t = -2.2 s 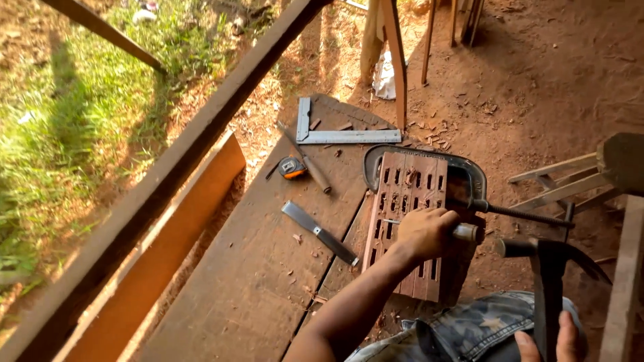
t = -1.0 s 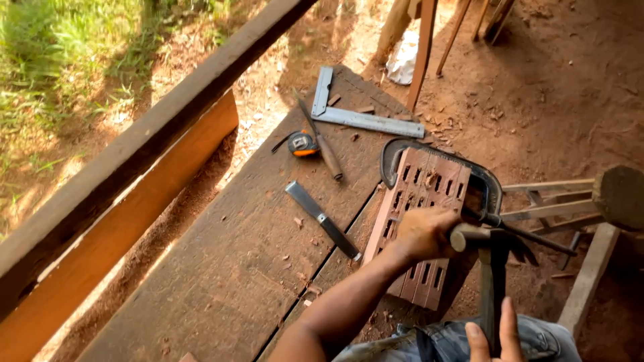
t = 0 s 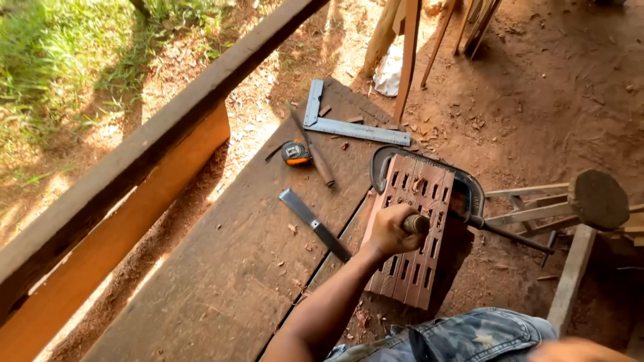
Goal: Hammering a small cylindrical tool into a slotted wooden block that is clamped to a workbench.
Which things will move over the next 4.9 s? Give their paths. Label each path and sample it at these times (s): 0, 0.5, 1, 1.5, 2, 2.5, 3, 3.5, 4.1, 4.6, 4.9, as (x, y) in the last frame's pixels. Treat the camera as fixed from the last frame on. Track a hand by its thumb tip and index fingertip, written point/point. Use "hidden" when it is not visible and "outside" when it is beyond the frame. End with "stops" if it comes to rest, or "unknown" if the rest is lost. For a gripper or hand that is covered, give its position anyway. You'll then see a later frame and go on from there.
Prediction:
claw hammer: (491, 285) (499, 297) (518, 311) (523, 305) (505, 286) (501, 294) (509, 297) stops
narrow chisel with wooden handle: (408, 223) (490, 256) (519, 281) (435, 228) (371, 272) (377, 303) stops
wide chisel with black handle: (318, 227) (318, 227) (318, 227) (318, 227) (318, 227) (318, 227) (318, 227) (317, 221) (404, 229) (434, 234) (459, 205)
slotted wooden block: (408, 231) (408, 231) (408, 231) (408, 231) (408, 231) (410, 230) (415, 234) (423, 238) stops
left hand: (425, 220)/(419, 217) (423, 232)/(410, 235) (414, 231)/(395, 242) (418, 164)/(406, 172) (341, 241)/(345, 244) (363, 289)/(369, 244) (398, 307)/(399, 268) (318, 234)/(324, 223) (409, 203)/(395, 192) (450, 236)/(445, 220) (464, 208)/(465, 169)

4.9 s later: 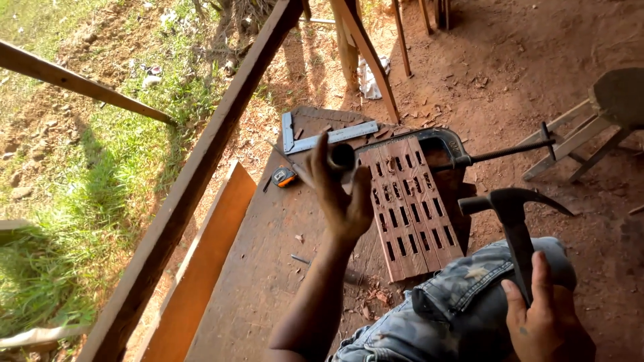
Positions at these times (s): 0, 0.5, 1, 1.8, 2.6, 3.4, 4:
wide chisel with black handle: (343, 164) (397, 175) (422, 184) (355, 197) (354, 203) (362, 189) (356, 198)
left hand: (365, 165)/(338, 136) (417, 185)/(408, 175) (429, 205)/(436, 157) (396, 196)/(384, 181) (384, 202)/(375, 205) (388, 183)/(382, 186) (387, 200)/(380, 199)
right hand: (508, 286)/(540, 257) (507, 287)/(539, 255) (509, 283)/(537, 252) (512, 281)/(538, 250) (515, 291)/(543, 259) (519, 295)/(548, 263) (520, 298)/(547, 266)

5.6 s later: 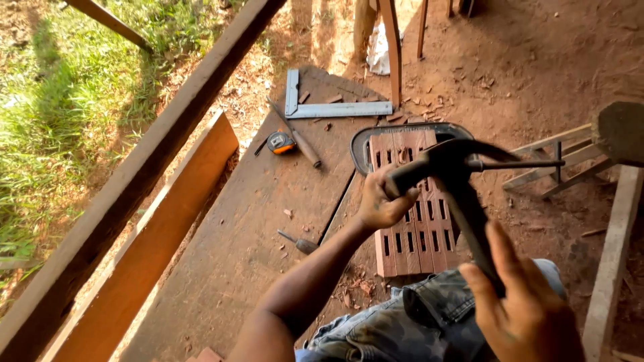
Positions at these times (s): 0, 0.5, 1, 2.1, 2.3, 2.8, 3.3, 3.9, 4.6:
claw hammer: (463, 199) (465, 195) (459, 233) (511, 256) (508, 256) (604, 246) (624, 217) (504, 255) (513, 258)
wide chisel with black handle: (388, 189) (395, 186) (400, 222) (381, 177) (382, 180) (393, 191) (396, 190) (368, 207) (382, 176)
left hand: (418, 193)/(409, 189) (425, 187)/(418, 183) (413, 216)/(407, 215) (403, 172)/(395, 175) (405, 174)/(397, 181) (414, 194)/(403, 196) (419, 190)/(402, 194) (394, 212)/(387, 216) (403, 167)/(396, 174)
right hand: (472, 271)/(499, 224) (475, 278)/(501, 230) (464, 295)/(487, 251) (493, 315)/(525, 279) (491, 317)/(521, 280) (529, 291)/(568, 269) (608, 288)/(595, 275) (495, 312)/(521, 275) (498, 313)/(526, 283)

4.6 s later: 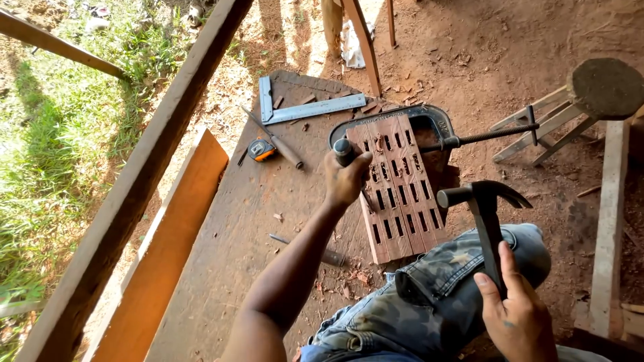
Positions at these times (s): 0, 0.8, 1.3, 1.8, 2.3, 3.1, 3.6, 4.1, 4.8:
claw hammer: (488, 224) (528, 213) (513, 216) (392, 206) (399, 208) (489, 231) (489, 225) (419, 199) (467, 203)
wide chisel with black handle: (351, 167) (358, 172) (355, 173) hidden hidden (361, 186) (383, 187) (379, 189) (391, 231)
left hand: (369, 155)/(365, 162) (379, 173)/(373, 176) (375, 171)/(369, 173) (388, 189)/(385, 188) (393, 183)/(393, 183) (380, 184)/(375, 186) (404, 186)/(391, 189) (406, 177)/(404, 175) (410, 231)/(391, 226)
right hand: (481, 280)/(503, 247) (511, 293)/(548, 249) (501, 294)/(533, 249) (428, 270)/(430, 221) (422, 268)/(430, 223) (479, 285)/(501, 254) (480, 283)/(507, 252) (436, 255)/(444, 212) (468, 261)/(488, 222)

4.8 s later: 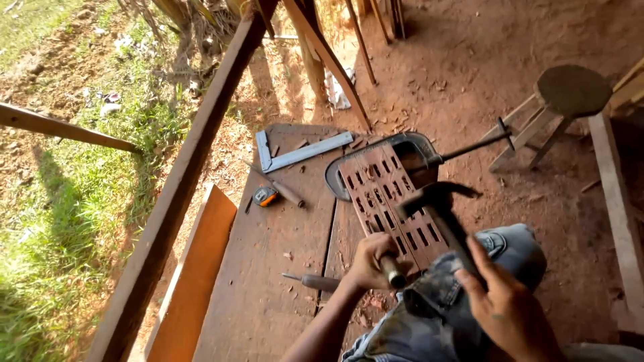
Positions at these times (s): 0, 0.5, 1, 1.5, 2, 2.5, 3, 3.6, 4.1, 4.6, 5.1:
claw hammer: (449, 223) (497, 232) (496, 236) (496, 235) (492, 216) (493, 211) (492, 209) (491, 211) (492, 211) stops
wide chisel with black handle: (387, 261) (320, 211) (384, 214) (396, 208) (383, 201) (380, 202) (380, 204) (376, 203) (373, 200) (358, 188) (364, 187)
left hand: (406, 258)/(386, 257) (345, 192)/(332, 195) (406, 222)/(398, 217) (419, 217)/(404, 217) (405, 210)/(395, 210) (400, 209)/(393, 208) (396, 213)/(390, 212) (391, 212)/(387, 210) (392, 207)/(383, 208) (378, 180)/(373, 191) (385, 180)/(378, 185)
right hand: (461, 280)/(472, 239) (493, 284)/(512, 248) (492, 287)/(512, 250) (491, 287)/(511, 248) (490, 269)/(507, 234) (493, 264)/(509, 225) (492, 262)/(507, 221) (490, 263)/(506, 222) (492, 265)/(510, 226) (492, 268)/(509, 228) (495, 269)/(511, 229)

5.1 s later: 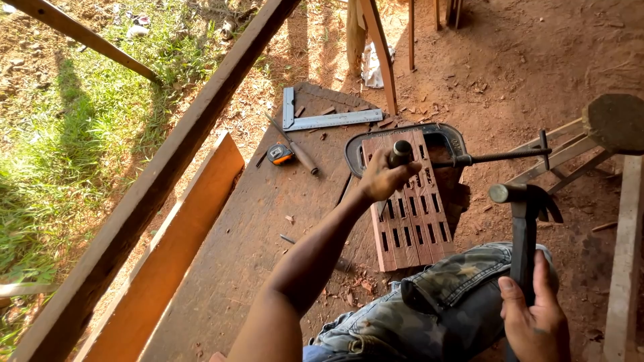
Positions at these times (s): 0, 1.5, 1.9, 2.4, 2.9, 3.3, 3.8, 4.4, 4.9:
claw hammer: (524, 231) (433, 203) (599, 206) (522, 239) (517, 241) (519, 241) (525, 241) (458, 204) (450, 230)
wide chisel with black handle: (395, 168) (395, 190) (406, 187) (415, 173) (407, 178) (407, 178) (408, 183) (409, 189) (402, 196)
left hand: (421, 167)/(411, 170) (423, 198)/(434, 180) (424, 199)/(411, 198) (439, 182)/(428, 184) (435, 180)/(420, 181) (435, 182)/(419, 183) (433, 189)/(416, 193) (428, 202)/(427, 200) (423, 197)/(409, 204)
right hand: (506, 285)/(535, 251) (455, 266)/(480, 240) (514, 260)/(553, 215) (506, 287)/(529, 256) (502, 291)/(528, 263) (504, 292)/(531, 264) (510, 294)/(543, 264) (468, 278)/(487, 230) (458, 287)/(472, 247)

